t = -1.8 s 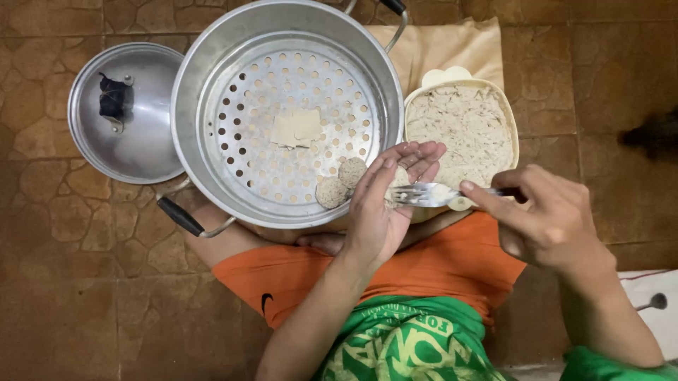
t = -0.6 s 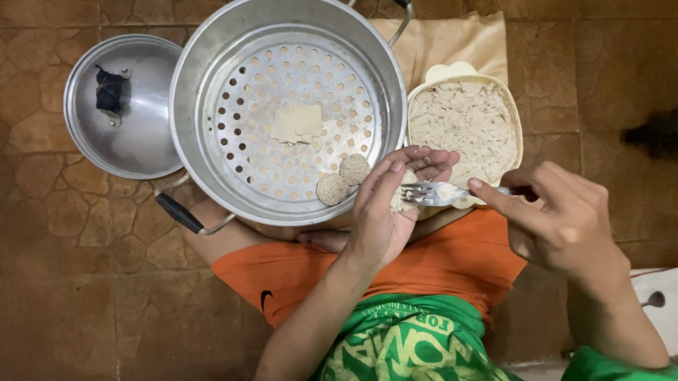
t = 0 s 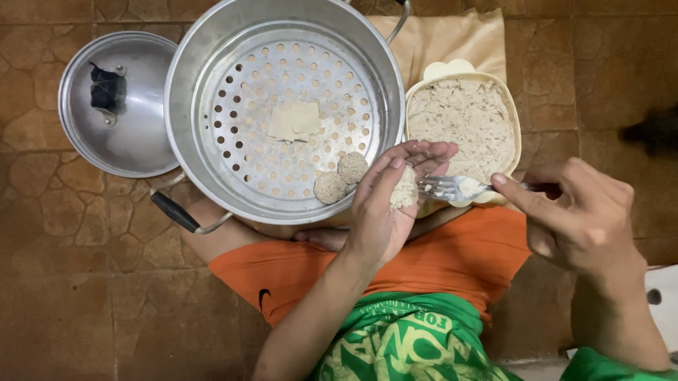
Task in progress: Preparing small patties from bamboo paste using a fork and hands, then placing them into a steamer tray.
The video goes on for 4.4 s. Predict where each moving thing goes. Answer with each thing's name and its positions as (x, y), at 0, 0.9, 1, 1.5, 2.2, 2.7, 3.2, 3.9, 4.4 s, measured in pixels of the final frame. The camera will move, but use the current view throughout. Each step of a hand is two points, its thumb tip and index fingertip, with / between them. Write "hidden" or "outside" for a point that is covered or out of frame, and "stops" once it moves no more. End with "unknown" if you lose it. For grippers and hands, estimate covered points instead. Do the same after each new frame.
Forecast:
metal fork: (482, 188) (446, 191) (442, 191) (459, 188) (451, 191) (463, 183) (457, 189) (466, 191) (464, 188)
round bamboo paste patty: (403, 187) (381, 186) (386, 185) (390, 184) stops
left hand: (406, 160)/(429, 150) (369, 157)/(395, 135) (378, 156)/(404, 141) (371, 152)/(412, 143) (381, 153)/(421, 146) (386, 159)/(401, 135) (385, 153)/(409, 133) (386, 154)/(407, 140) (390, 152)/(418, 140)
right hand: (541, 182)/(494, 181) (513, 203)/(456, 185) (506, 206)/(452, 186) (524, 193)/(469, 184) (508, 198)/(462, 186) (526, 191)/(470, 178) (522, 195)/(467, 184) stops

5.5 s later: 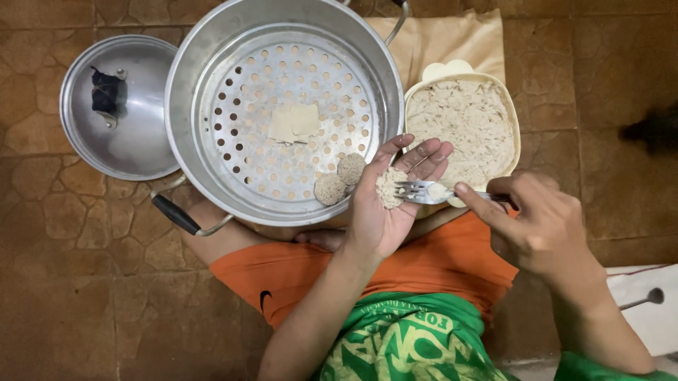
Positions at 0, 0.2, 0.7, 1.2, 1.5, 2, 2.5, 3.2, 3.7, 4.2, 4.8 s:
metal fork: (451, 194) (456, 194) (478, 178) (537, 109) (518, 95) (499, 92) (492, 86) (483, 90) (475, 87) (477, 89) (479, 116)
round bamboo paste patty: (392, 187) (393, 187) (393, 184) (385, 172) (379, 165) stops
left hand: (392, 156)/(409, 144) (392, 153)/(410, 143) (390, 152)/(410, 143) (383, 143)/(401, 137) (374, 135)/(397, 128) (376, 138)/(395, 131) (373, 136)/(392, 130) (374, 137)/(392, 130) (375, 135)/(393, 129) (376, 135)/(393, 129) (360, 129)/(405, 116)
right hand: (510, 200)/(459, 187) (524, 202)/(466, 189) (538, 195)/(491, 176) (566, 111)/(569, 125) (539, 86)/(547, 110) (500, 90)/(539, 85) (493, 82)/(525, 76) (492, 90)/(532, 92) (504, 74)/(504, 97) (481, 93)/(515, 93) (524, 135)/(493, 122)

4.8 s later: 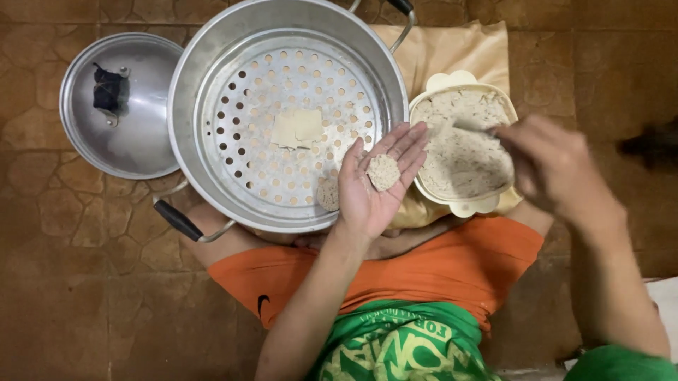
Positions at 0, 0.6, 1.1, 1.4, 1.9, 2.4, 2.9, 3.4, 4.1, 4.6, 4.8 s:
metal fork: (482, 128) (439, 190) (458, 196) (459, 196) (448, 205) (449, 209) (458, 205) (454, 205) (464, 199) (460, 207) (470, 210)
round bamboo paste patty: (382, 171) (397, 198) (397, 198) (396, 197) (402, 202) (406, 202) (402, 201) (405, 204) (406, 201) stops
left hand: (363, 138)/(408, 126) (400, 164)/(424, 152) (399, 164)/(423, 153) (398, 165)/(425, 152) (406, 170)/(432, 157) (405, 170)/(432, 161) (400, 168)/(425, 158) (402, 171)/(429, 163) (402, 166)/(432, 158) (399, 163)/(427, 156) (405, 161)/(432, 156)
right hand: (527, 148)/(496, 135) (486, 190)/(448, 181) (525, 204)/(465, 190) (528, 204)/(468, 189) (511, 205)/(453, 201) (521, 212)/(454, 204) (525, 209)/(465, 198) (522, 214)/(462, 197) (536, 209)/(469, 194) (529, 204)/(463, 199) (542, 213)/(476, 203)

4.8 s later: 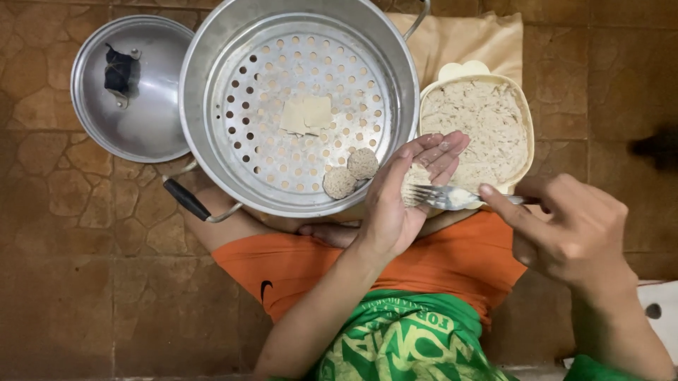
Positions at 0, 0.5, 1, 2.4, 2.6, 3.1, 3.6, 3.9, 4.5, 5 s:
metal fork: (477, 199) (468, 194) (467, 189) (469, 187) (464, 193) (458, 187) (474, 188) (461, 197) (464, 195) (446, 199)
left hand: (413, 148)/(440, 143) (412, 148)/(439, 141) (409, 149)/(438, 143) (408, 153)/(434, 134) (413, 158)/(432, 141) (410, 156)/(431, 147) (403, 157)/(424, 140) stops
right hand: (550, 203)/(483, 191) (538, 199)/(474, 185) (538, 200)/(475, 179) (538, 200)/(474, 176) (531, 206)/(471, 186) (523, 196)/(464, 182) (542, 206)/(484, 183) (525, 203)/(469, 191) (527, 203)/(472, 189) (498, 208)/(453, 194)

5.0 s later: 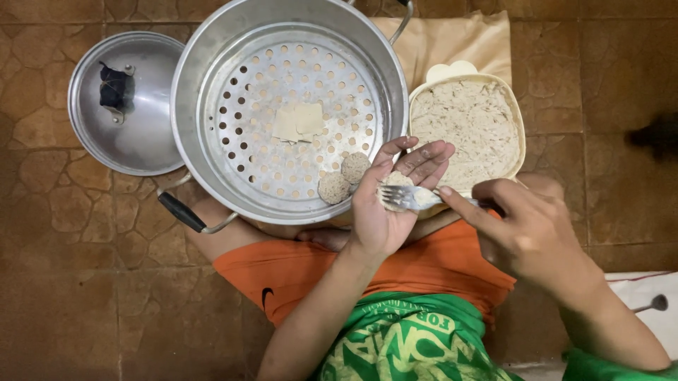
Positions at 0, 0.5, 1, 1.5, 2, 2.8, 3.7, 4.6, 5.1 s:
metal fork: (439, 199) (466, 193) (467, 182) (467, 187) (462, 185) (537, 127) (465, 102) (457, 113) (456, 114)
round bamboo paste patty: (396, 192) (387, 186) (395, 177) (397, 177) (392, 176) (378, 167) (373, 167) stops
left hand: (394, 161)/(412, 146) (366, 150)/(401, 137) (378, 165)/(418, 137) (391, 144)/(422, 136) (386, 145)/(415, 137) (366, 143)/(394, 133) (363, 148)/(386, 133) (360, 145)/(382, 130) (360, 145)/(381, 130)
right hand: (492, 206)/(446, 194) (535, 207)/(478, 187) (528, 189)/(472, 176) (524, 198)/(471, 182) (520, 202)/(468, 182) (553, 124)/(566, 140) (485, 104)/(492, 105) (473, 119)/(488, 120) (472, 120)/(480, 120)

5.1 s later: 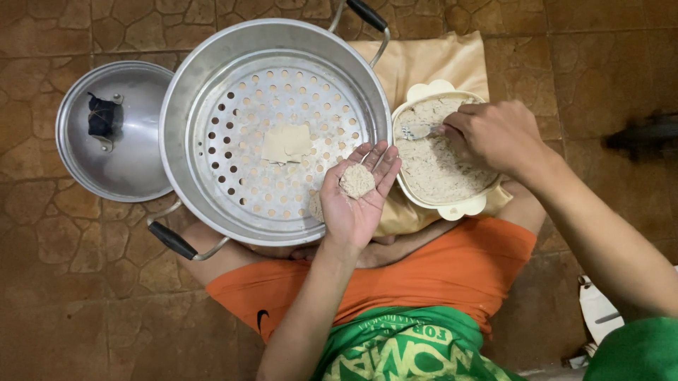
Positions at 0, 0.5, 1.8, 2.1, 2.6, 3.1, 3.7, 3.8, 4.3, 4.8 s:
metal fork: (438, 129) (439, 129) (422, 191) (438, 188) (434, 201) (449, 195) (429, 206) (443, 203) (444, 197) (450, 195)
round bamboo paste patty: (357, 180) (356, 180) (379, 196) (376, 195) (383, 197) (381, 198) (386, 202) stops
left hand: (346, 163)/(366, 147) (344, 162)/(368, 146) (373, 169)/(399, 154) (371, 167)/(392, 162) (376, 170)/(404, 160) (374, 170)/(404, 163) (377, 174)/(406, 171) (375, 172)/(406, 168) (379, 172)/(411, 165) (382, 172)/(411, 166)
right hand: (453, 134)/(461, 134) (457, 128)/(460, 129) (452, 194)/(425, 191) (484, 194)/(446, 186) (498, 203)/(437, 195) (511, 198)/(456, 187) (494, 209)/(435, 198) (510, 201)/(450, 193) (513, 201)/(448, 192) (521, 195)/(455, 186)

